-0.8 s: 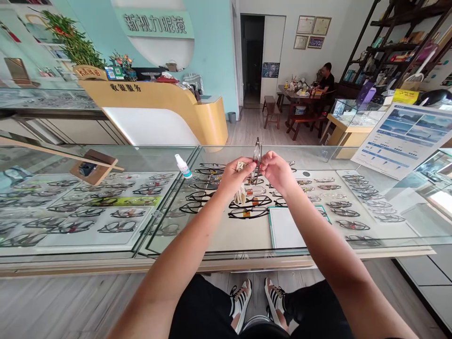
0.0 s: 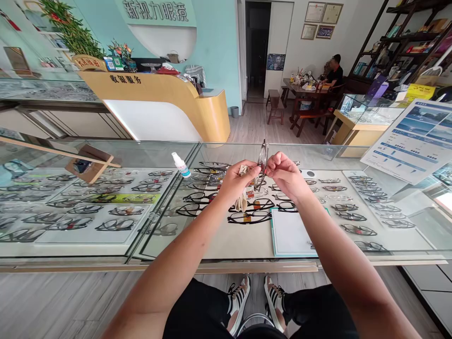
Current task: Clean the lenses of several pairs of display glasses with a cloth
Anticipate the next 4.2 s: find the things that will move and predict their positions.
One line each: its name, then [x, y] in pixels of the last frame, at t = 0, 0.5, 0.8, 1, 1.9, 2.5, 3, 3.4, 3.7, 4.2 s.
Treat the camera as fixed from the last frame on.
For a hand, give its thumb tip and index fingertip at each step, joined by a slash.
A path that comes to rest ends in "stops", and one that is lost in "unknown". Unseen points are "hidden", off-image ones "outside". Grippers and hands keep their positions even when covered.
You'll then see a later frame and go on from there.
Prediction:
thin-framed eyeglasses: [262, 165] [261, 165] [261, 165] [261, 164] [260, 164] [261, 165] [262, 166] [259, 165] [259, 163] [253, 160]
left hand: [265, 169]/[257, 172] [264, 169]/[257, 171] [264, 167]/[256, 171] [263, 166]/[256, 170] [263, 166]/[255, 170] [263, 167]/[256, 171] [264, 168]/[256, 172] [263, 166]/[255, 171] [262, 165]/[254, 171] [256, 160]/[251, 166]
right hand: [268, 176]/[281, 165] [267, 174]/[278, 166] [266, 173]/[279, 166] [266, 172]/[279, 166] [264, 173]/[278, 167] [263, 175]/[275, 170] [258, 177]/[273, 170] [258, 175]/[275, 170] [256, 174]/[268, 170] [258, 170]/[263, 173]

